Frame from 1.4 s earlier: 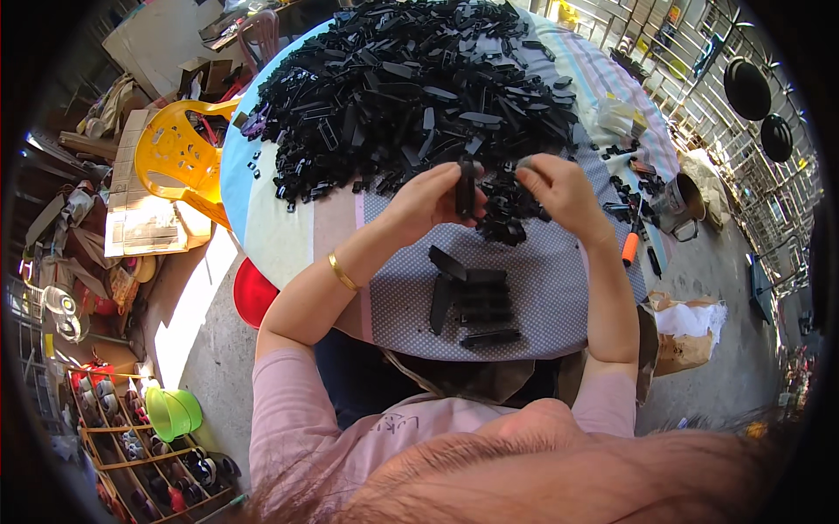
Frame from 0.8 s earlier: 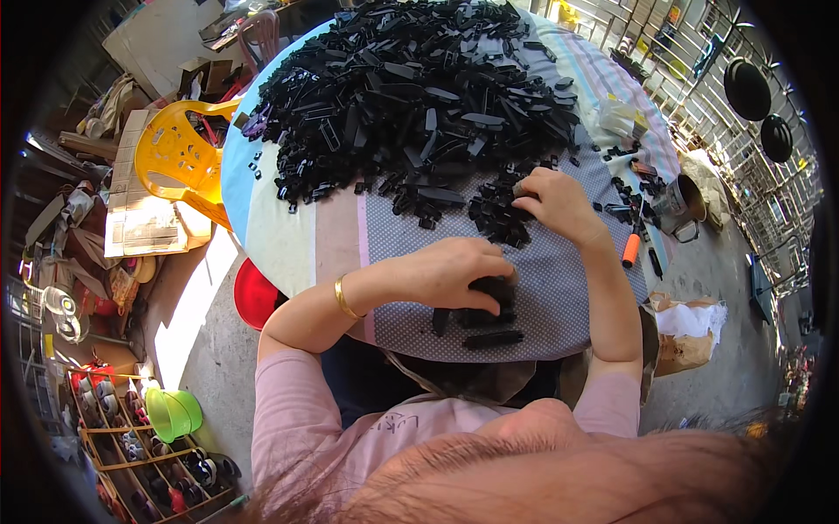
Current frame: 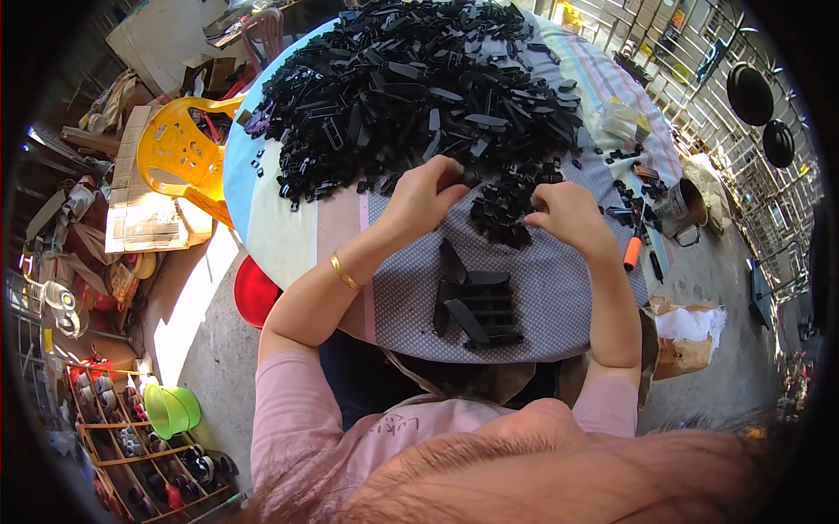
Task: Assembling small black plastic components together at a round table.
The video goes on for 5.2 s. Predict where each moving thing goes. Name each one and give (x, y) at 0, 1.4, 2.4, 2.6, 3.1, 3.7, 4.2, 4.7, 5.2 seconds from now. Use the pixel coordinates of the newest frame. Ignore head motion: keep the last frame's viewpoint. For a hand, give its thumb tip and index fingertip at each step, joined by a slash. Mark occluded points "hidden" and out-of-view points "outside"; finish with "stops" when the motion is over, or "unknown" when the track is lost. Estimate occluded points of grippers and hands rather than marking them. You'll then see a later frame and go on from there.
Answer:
long black plastic shell: (459, 179) (480, 199) (472, 199) (473, 204) (471, 191) (475, 204) (486, 207) stops
small black plastic clip: hidden hidden hidden hidden hidden (539, 165) (501, 180) hidden hidden
left hand: (459, 192)/(455, 176) (476, 189)/(482, 179) (475, 182)/(477, 182) (481, 189)/(476, 187) (466, 171)/(474, 171) (488, 203)/(491, 184) (484, 198)/(500, 188) (487, 204)/(490, 202) (487, 209)/(474, 212)
right hand: (528, 218)/(540, 205) (500, 189)/(491, 175) (492, 202)/(495, 192) (487, 216)/(496, 212) (524, 204)/(534, 193) (537, 179)/(536, 164) (505, 183)/(508, 177) (498, 199)/(506, 197) (495, 215)/(504, 215)

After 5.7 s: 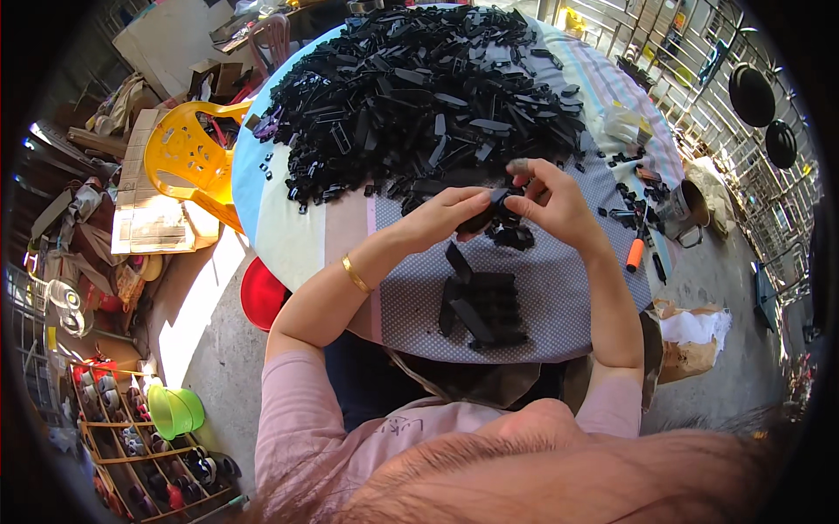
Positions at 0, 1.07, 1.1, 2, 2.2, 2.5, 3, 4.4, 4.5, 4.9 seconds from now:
long black plastic shell: (482, 215) (487, 287) stops
long black plastic shell: hidden (462, 175) (461, 176) (475, 198) (463, 197) (468, 198) (479, 206) (468, 203) (475, 203) (486, 211)
small black plastic clip: hidden hidden hidden (500, 192) (498, 193) (485, 203) (495, 193) hidden hidden hidden
small black plastic clip: hidden hidden hidden hidden hidden hidden hidden hidden (539, 181) (502, 189)
left hand: (485, 193)/(501, 205) (440, 195)/(441, 172) (440, 198)/(442, 173) (474, 181)/(484, 185) (474, 182)/(480, 185) (457, 167)/(484, 178) (472, 183)/(489, 194) (479, 194)/(480, 195) (487, 203)/(484, 195) (485, 202)/(499, 191)
right hand: (502, 208)/(508, 188) (522, 219)/(515, 208) (515, 225)/(508, 213) (506, 196)/(501, 179) (507, 201)/(501, 183) (490, 210)/(486, 187) (502, 201)/(503, 183) (539, 190)/(540, 181) (541, 185)/(543, 176) (509, 197)/(510, 185)

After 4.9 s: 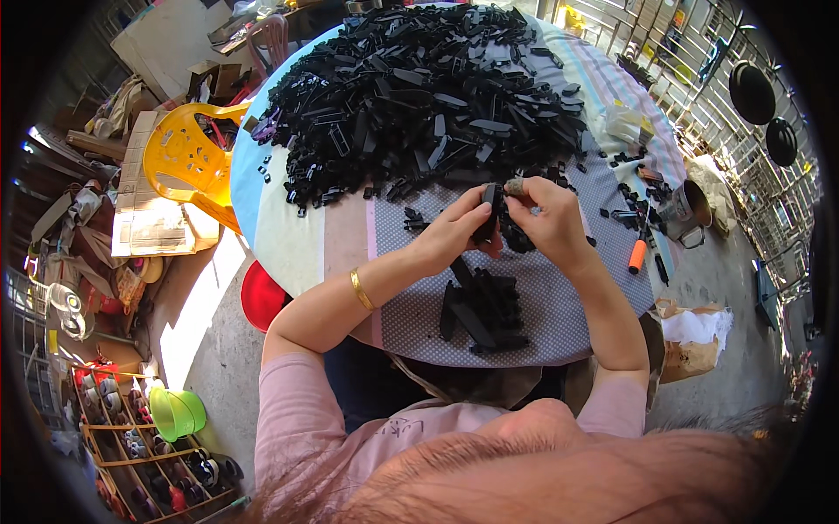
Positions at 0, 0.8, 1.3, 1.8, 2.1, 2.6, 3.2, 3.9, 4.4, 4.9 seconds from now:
long black plastic shell: (488, 214) (484, 222) (486, 218) (469, 214) (498, 246) (493, 289) stops
small black plastic clip: hidden hidden hidden hidden (536, 167) (523, 172) (495, 188) hidden hidden hidden
left hand: (487, 205)/(500, 193) (491, 215)/(497, 222) (490, 217)/(488, 224) (478, 188)/(488, 199) (510, 265)/(518, 248) (480, 210)/(483, 190) (481, 199)/(476, 175) (483, 191)/(487, 192) (481, 190)/(476, 193) (473, 189)/(483, 189)
right hand: (511, 200)/(512, 188) (498, 221)/(510, 223) (499, 224)/(504, 222) (538, 170)/(533, 160) (539, 172)/(539, 157) (523, 176)/(519, 165) (499, 193)/(502, 178) (497, 210)/(502, 200) (481, 228)/(490, 224) (557, 188)/(556, 179)

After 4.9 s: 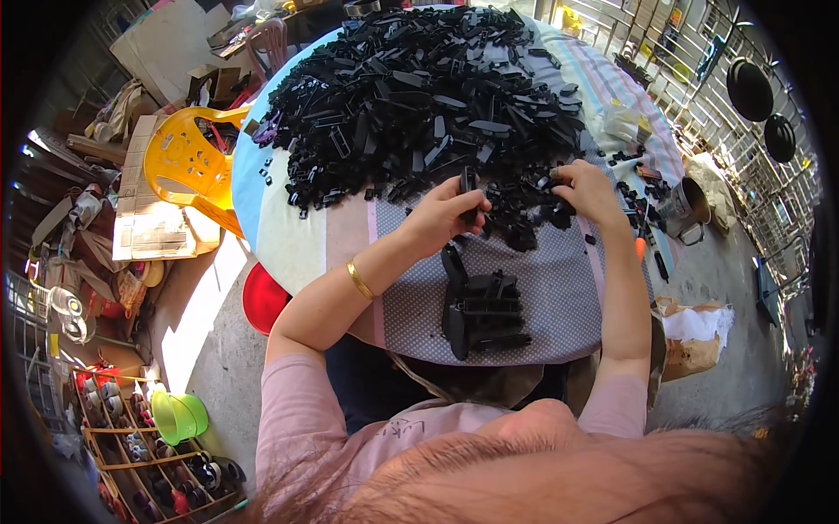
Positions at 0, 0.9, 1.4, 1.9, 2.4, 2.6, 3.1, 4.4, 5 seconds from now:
long black plastic shell: (468, 196) (490, 211) (488, 207) (487, 208) (487, 205) (494, 213) (489, 211) (504, 284) (504, 284)
long black plastic shell: hidden hidden hidden hidden hidden hidden hidden (460, 168) (473, 192)
small black plastic clip: (553, 183) (512, 194) (508, 189) (503, 186) hidden hidden hidden hidden hidden
small black plastic clip: hidden hidden hidden hidden hidden hidden hidden (532, 174) (500, 185)
left hand: (474, 189)/(483, 189) (483, 201)/(500, 193) (478, 196)/(500, 190) (481, 196)/(498, 196) (481, 204)/(486, 204) (486, 204)/(480, 210) (484, 204)/(476, 211) (468, 186)/(465, 161) (485, 206)/(485, 172)
right hand: (557, 187)/(555, 178) (514, 183)/(511, 186) (511, 188)/(513, 178) (510, 194)/(518, 186) (496, 203)/(509, 201) (498, 216)/(511, 216) (490, 217)/(501, 218) (532, 180)/(537, 170) (504, 193)/(506, 179)

